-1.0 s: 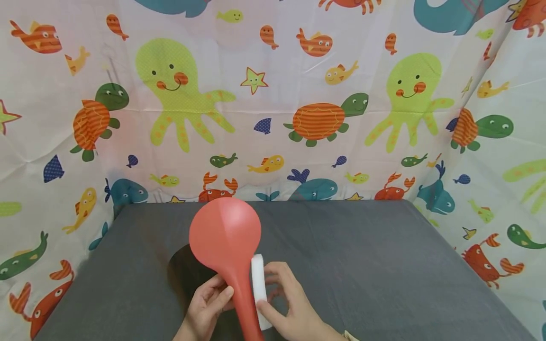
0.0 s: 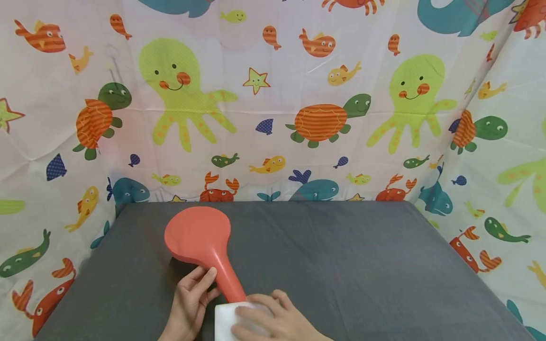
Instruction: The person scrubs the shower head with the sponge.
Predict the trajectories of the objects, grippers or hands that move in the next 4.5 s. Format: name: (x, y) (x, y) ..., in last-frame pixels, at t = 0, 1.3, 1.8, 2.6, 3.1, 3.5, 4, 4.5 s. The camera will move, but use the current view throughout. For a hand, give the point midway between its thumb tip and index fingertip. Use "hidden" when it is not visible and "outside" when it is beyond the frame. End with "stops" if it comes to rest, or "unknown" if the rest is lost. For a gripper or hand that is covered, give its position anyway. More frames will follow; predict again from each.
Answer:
coral red shower head: (209, 251) (197, 259) (199, 259) (215, 263) (246, 267) (259, 270) (262, 273) (263, 274)
white sponge: (232, 322) (261, 308) (261, 310) (229, 339) (286, 321) (304, 310) (327, 310) (324, 309)
left hand: (221, 261) (214, 262) (215, 263) (228, 271) (252, 278) (265, 279) (267, 280) (265, 287)
right hand: (242, 335) (265, 304) (266, 305) outside (289, 335) (307, 317) (326, 308) (317, 308)

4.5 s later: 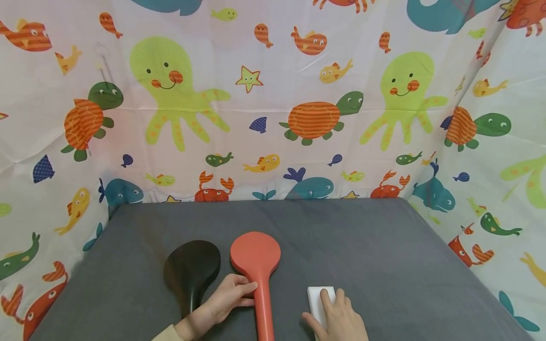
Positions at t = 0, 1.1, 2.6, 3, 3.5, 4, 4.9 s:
coral red shower head: (258, 271) (224, 261) stops
black shower head: (191, 278) (191, 278) (244, 254) (256, 285) (265, 246) (258, 287) (259, 279)
white sponge: (320, 306) (317, 307) (247, 280) (271, 235) (244, 275) (278, 236) (286, 237)
left hand: (260, 285) (187, 301) (247, 302) (260, 314) stops
right hand: (313, 305) (313, 292) (255, 295) (273, 248) (252, 282) (280, 247) (290, 251)

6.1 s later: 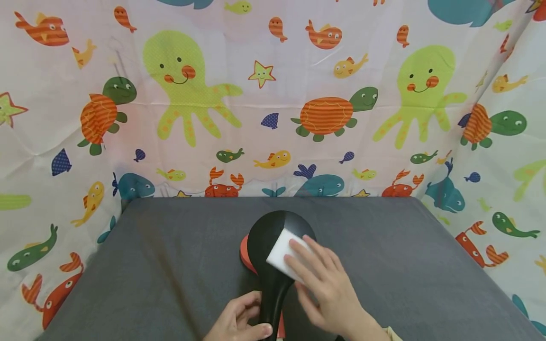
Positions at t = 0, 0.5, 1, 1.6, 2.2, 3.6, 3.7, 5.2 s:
black shower head: (273, 272) (286, 281) (274, 279) (294, 245) (275, 269) (277, 271) stops
white sponge: (286, 253) (314, 225) (275, 252) (254, 267) (311, 227) (313, 230) (319, 225) (325, 230)
right hand: (293, 268) (316, 236) (283, 267) (266, 276) (312, 235) (318, 238) (324, 229) (331, 228)

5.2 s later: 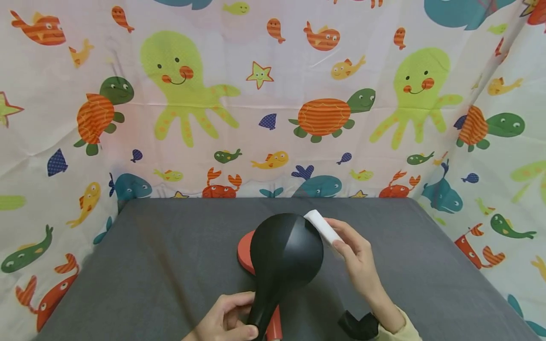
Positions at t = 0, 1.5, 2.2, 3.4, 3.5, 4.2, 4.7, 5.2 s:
black shower head: (278, 274) (283, 267) (281, 267) (287, 252) (289, 248) (263, 264) (270, 257) (269, 232)
white sponge: (323, 230) (325, 230) (311, 227) (258, 265) (260, 261) (280, 249) (313, 236) (260, 265)
left hand: (264, 308) (254, 295) (250, 292) (249, 291) (250, 291) (253, 286) (256, 292) (259, 300)
right hand: (329, 228) (327, 225) (309, 239) (266, 280) (268, 277) (289, 263) (314, 240) (265, 273)

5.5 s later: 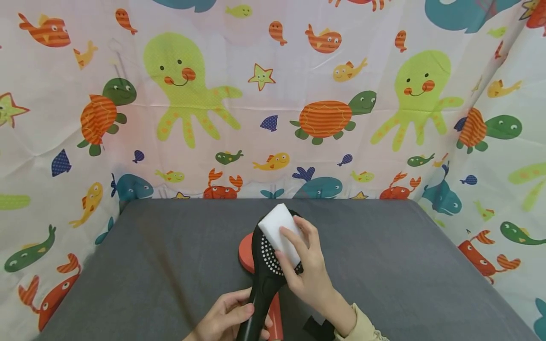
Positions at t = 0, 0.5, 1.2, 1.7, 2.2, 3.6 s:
black shower head: (270, 267) (261, 271) (261, 268) (273, 277) (266, 282) (249, 251)
white sponge: (281, 231) (272, 256) (288, 250) (292, 233) (269, 258) (249, 321)
left hand: (263, 297) (261, 295) (259, 296) (264, 305) (265, 301) (247, 278)
right hand: (281, 241) (277, 260) (290, 256) (291, 241) (272, 264) (256, 330)

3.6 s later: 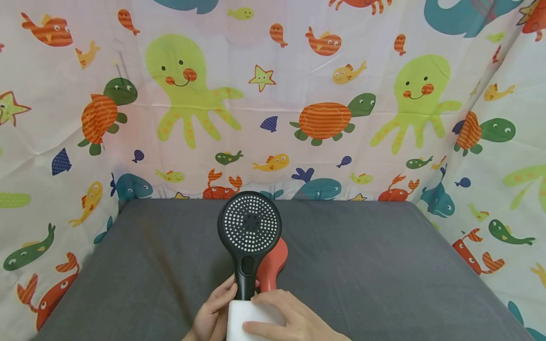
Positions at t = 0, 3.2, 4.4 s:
white sponge: (248, 320) (259, 327) (260, 273)
right hand: (255, 329) (266, 328) (265, 284)

